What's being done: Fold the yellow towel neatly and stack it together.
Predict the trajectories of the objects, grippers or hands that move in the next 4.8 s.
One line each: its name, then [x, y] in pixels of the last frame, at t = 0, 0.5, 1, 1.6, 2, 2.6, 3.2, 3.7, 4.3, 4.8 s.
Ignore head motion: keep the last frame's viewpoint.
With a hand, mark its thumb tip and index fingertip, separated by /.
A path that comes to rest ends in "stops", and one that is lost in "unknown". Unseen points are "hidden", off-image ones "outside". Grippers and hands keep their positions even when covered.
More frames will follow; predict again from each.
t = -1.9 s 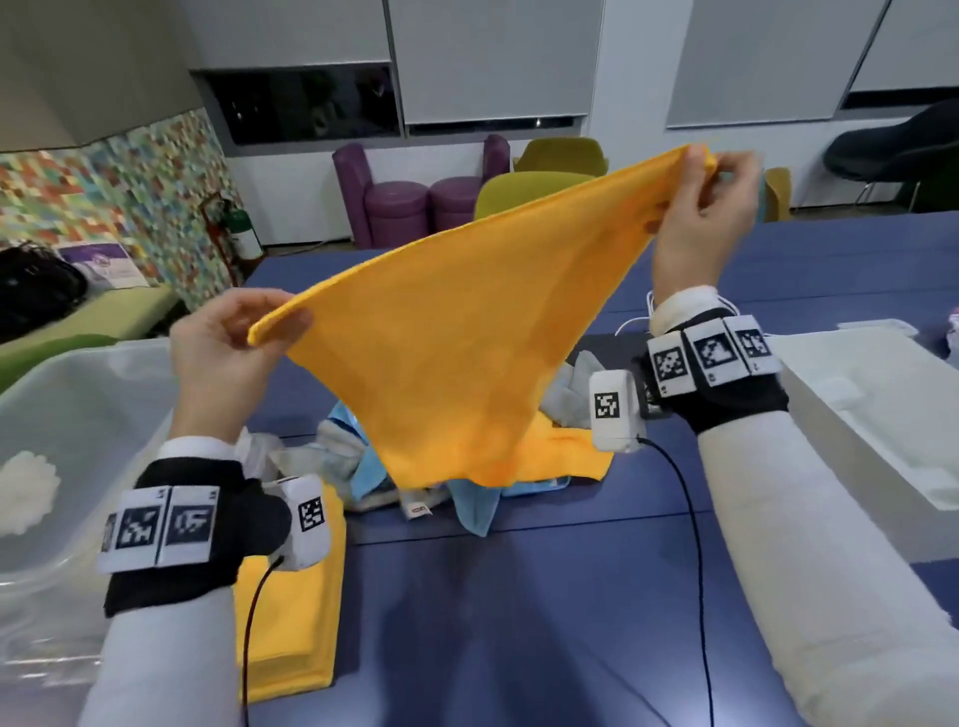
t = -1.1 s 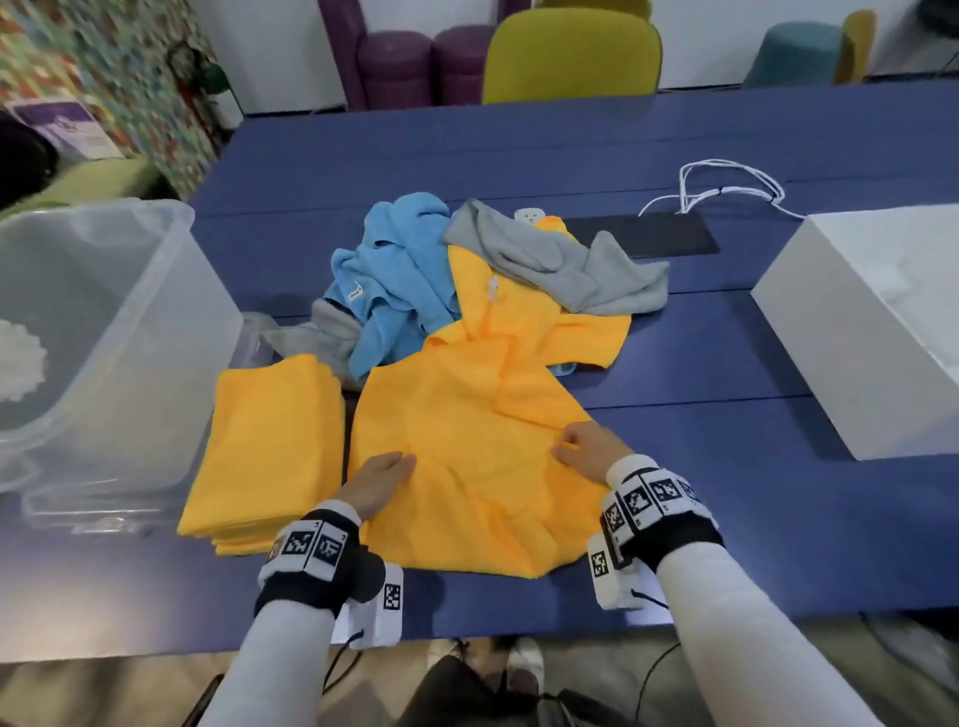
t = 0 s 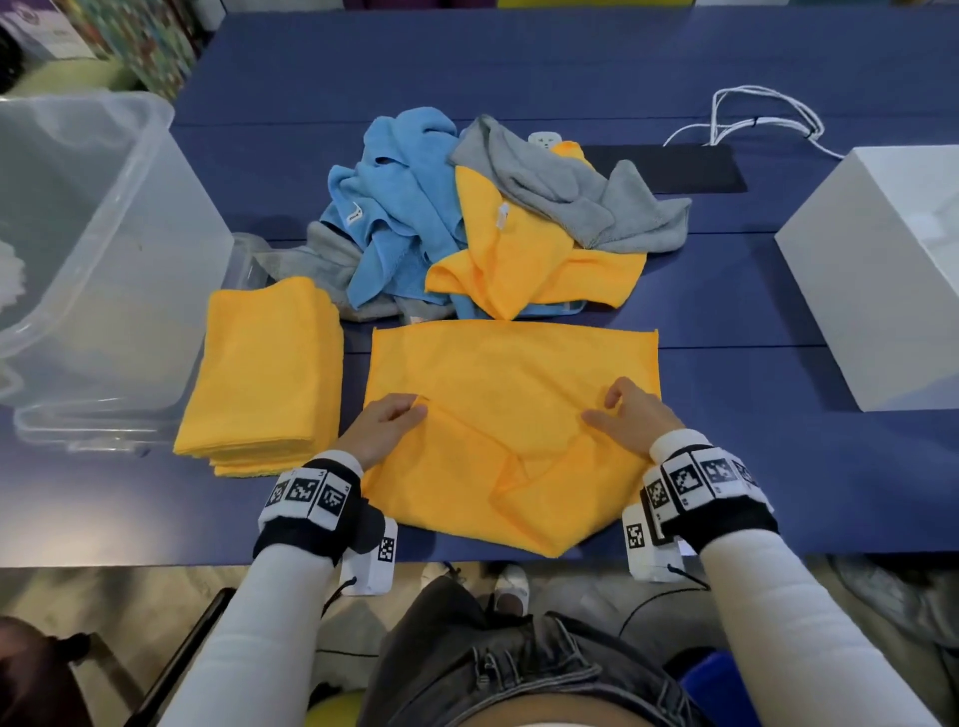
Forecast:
yellow towel: [512, 427] [523, 431] [526, 416] [522, 410] [528, 409] [528, 409] [528, 409] [518, 409] [471, 410] [473, 409]
left hand: [426, 403]/[432, 409] [381, 365]/[386, 387] [383, 329]/[386, 355] [418, 329]/[386, 313] [482, 409]/[456, 355] [505, 454]/[485, 386] [487, 455]/[449, 389] [483, 458]/[445, 388] [491, 403]/[474, 369] [485, 464]/[482, 387]
right hand: [585, 410]/[610, 410] [666, 352]/[675, 374] [680, 343]/[681, 355] [649, 339]/[674, 318] [595, 397]/[606, 359] [552, 441]/[560, 398] [662, 419]/[686, 376] [669, 404]/[677, 405] [534, 415]/[531, 382] [532, 421]/[538, 381]

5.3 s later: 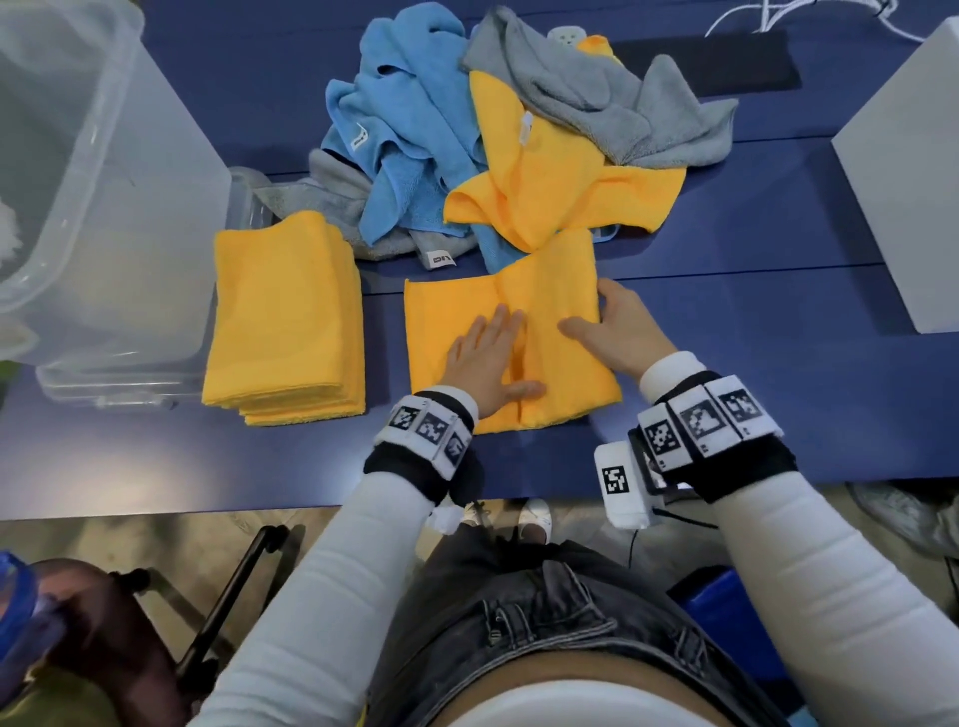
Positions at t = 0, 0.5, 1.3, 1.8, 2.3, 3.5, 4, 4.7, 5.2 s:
yellow towel: [517, 342] [455, 352] [464, 351] [252, 272] [271, 295] stops
yellow towel: [551, 172] [551, 172] [551, 172] [551, 172] [551, 172] [520, 184] outside [587, 99] [609, 182]
left hand: [544, 380]/[519, 310] [431, 316]/[443, 316] [450, 336]/[425, 348] [186, 246]/[196, 265] [222, 285]/[204, 271] [353, 277]/[302, 250] [348, 201]/[284, 167] [490, 339]/[463, 345] [695, 268]/[638, 210]
right hand: [556, 315]/[567, 299] [462, 355]/[461, 308] [496, 331]/[510, 314] [292, 235]/[316, 218] [307, 272]/[334, 250] [476, 53]/[495, 59] outside outside outside/[747, 13]

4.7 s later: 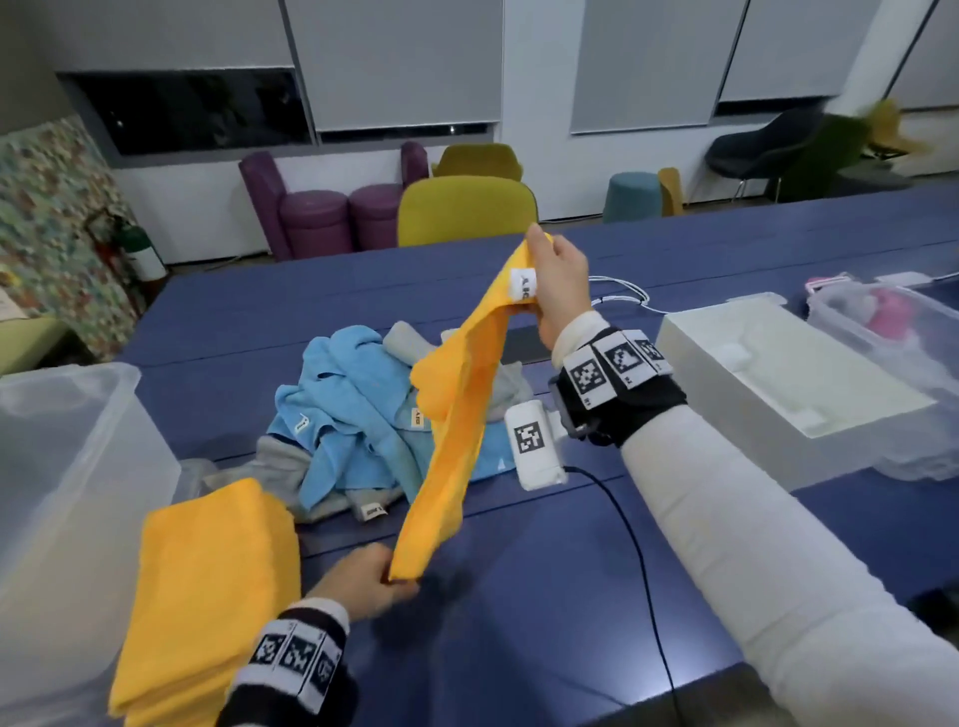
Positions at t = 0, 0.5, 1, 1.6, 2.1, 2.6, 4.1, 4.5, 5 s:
yellow towel: [462, 397] [492, 441] [471, 426] [504, 458] [529, 598] [521, 587] [516, 594] [508, 594] [516, 588]
left hand: [422, 582]/[399, 594] [565, 491]/[518, 453] [382, 490]/[382, 479] [401, 492]/[407, 503] [468, 593]/[459, 613] [444, 562]/[429, 547] [421, 622]/[378, 582] [421, 630]/[374, 592] [392, 602]/[386, 567]
right hand: [521, 231]/[536, 261] [527, 337]/[535, 353] [543, 307]/[539, 331] [636, 333]/[636, 352] [613, 553]/[615, 549] [605, 512]/[617, 507] [634, 594]/[627, 550] [638, 554]/[630, 551] [639, 499]/[635, 502]

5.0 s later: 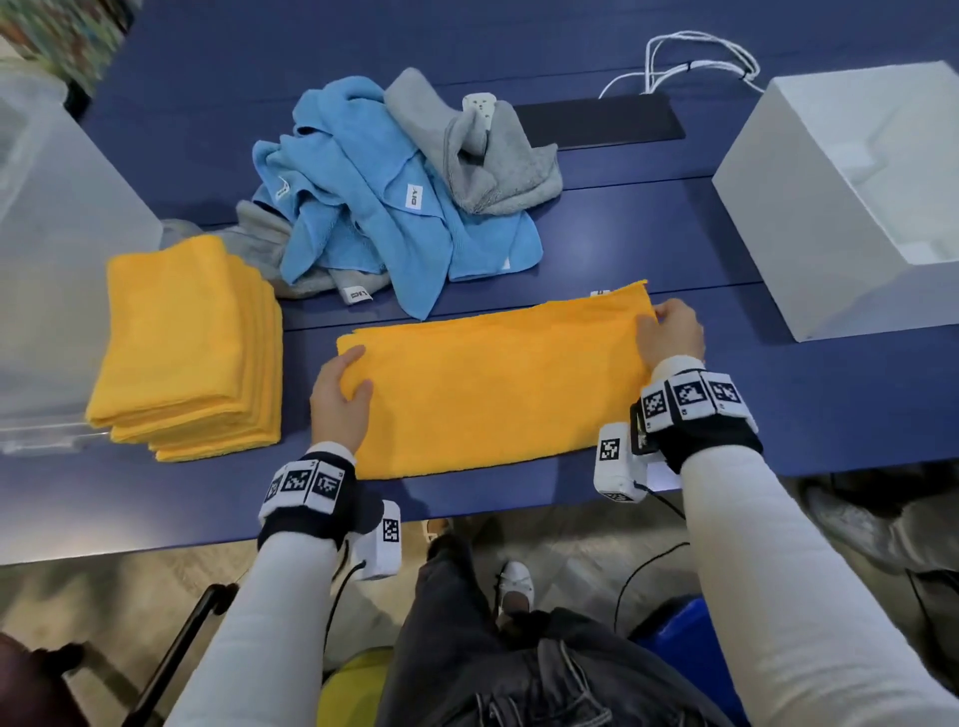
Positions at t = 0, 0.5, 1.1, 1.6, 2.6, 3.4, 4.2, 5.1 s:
yellow towel: [494, 385] [503, 384] [482, 384] [483, 385] [478, 388] [478, 379] [489, 378] [457, 383]
left hand: [364, 378]/[362, 346] [382, 371]/[368, 333] [376, 387]/[352, 344] [371, 390]/[356, 356] [376, 391]/[364, 353] [373, 364]/[362, 331] [411, 374]/[402, 335] [465, 340]/[458, 351]
right hand: [652, 316]/[648, 321] [660, 341]/[661, 347] [607, 342]/[609, 336] [621, 357]/[649, 345] [616, 331]/[636, 321] [620, 309]/[623, 293] [613, 361]/[645, 354] [462, 386]/[473, 379]

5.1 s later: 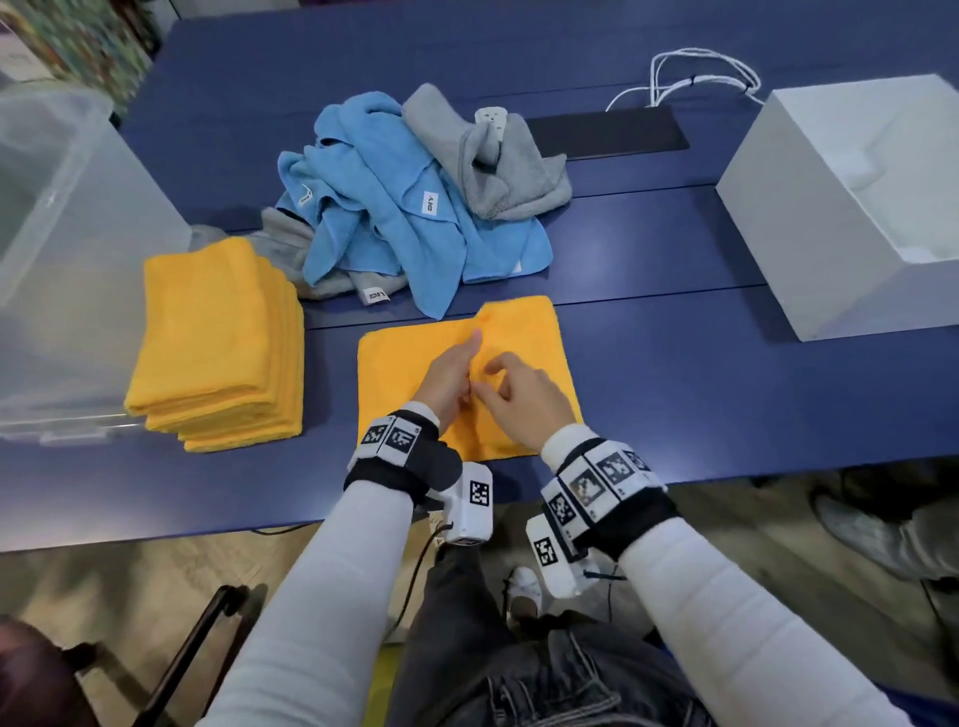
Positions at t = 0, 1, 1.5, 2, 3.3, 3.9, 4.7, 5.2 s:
yellow towel: [472, 378] [473, 380] [474, 387] [492, 378] [449, 383] [456, 380] [186, 272] [211, 323]
left hand: [480, 337]/[471, 349] [456, 317]/[465, 297] [493, 426]/[477, 334] [515, 445]/[498, 348] [433, 370]/[421, 344] [422, 351]/[390, 365] [87, 251]/[104, 254] [123, 322]/[127, 328]
right hand: [477, 380]/[488, 374] [509, 387]/[518, 355] [507, 351]/[528, 305] [552, 366]/[576, 371] [477, 369]/[473, 328] [480, 348]/[498, 348] [194, 253]/[221, 232] [216, 288]/[247, 289]

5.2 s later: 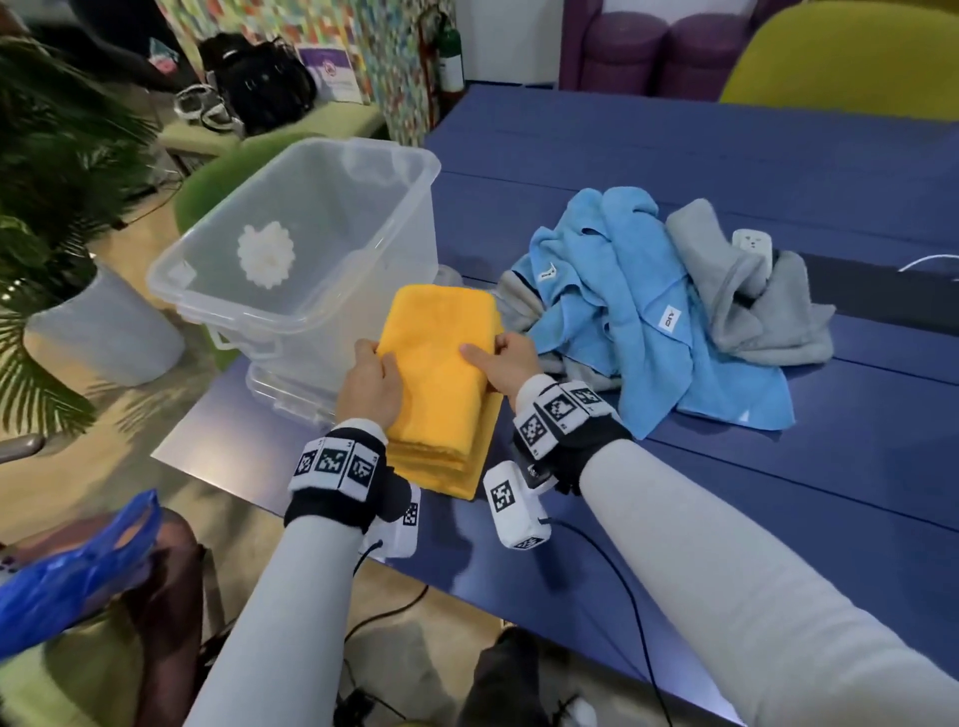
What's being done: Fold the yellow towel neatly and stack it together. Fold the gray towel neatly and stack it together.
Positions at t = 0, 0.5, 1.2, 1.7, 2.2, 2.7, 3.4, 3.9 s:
gray towel: [749, 297] [749, 297] [749, 297] [776, 260] [822, 197] [834, 425] [677, 524] [692, 550]
left hand: [384, 352]/[380, 353] [506, 364]/[468, 318] unknown
right hand: [460, 345]/[484, 355] [554, 322]/[571, 347] unknown

